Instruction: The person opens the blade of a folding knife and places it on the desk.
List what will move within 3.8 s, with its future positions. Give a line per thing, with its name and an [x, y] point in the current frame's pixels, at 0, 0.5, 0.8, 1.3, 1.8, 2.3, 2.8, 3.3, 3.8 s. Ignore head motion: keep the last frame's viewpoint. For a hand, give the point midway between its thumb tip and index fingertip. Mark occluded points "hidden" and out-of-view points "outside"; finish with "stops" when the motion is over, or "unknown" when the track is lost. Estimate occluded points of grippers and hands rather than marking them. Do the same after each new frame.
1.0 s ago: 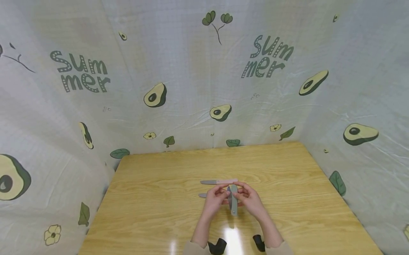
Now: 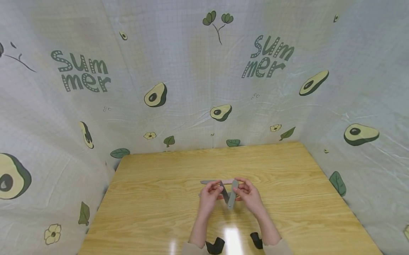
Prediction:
gray-green folding knife: [231, 200] [228, 196] [227, 194] [225, 189] [224, 186] [224, 182] stops
left hand: [223, 186] [216, 183] [214, 181] [209, 180] [206, 179] [205, 180] [205, 181] [205, 182] [202, 183]
right hand: [236, 186] [239, 182] [241, 179] [242, 179] [245, 180] [248, 179] stops

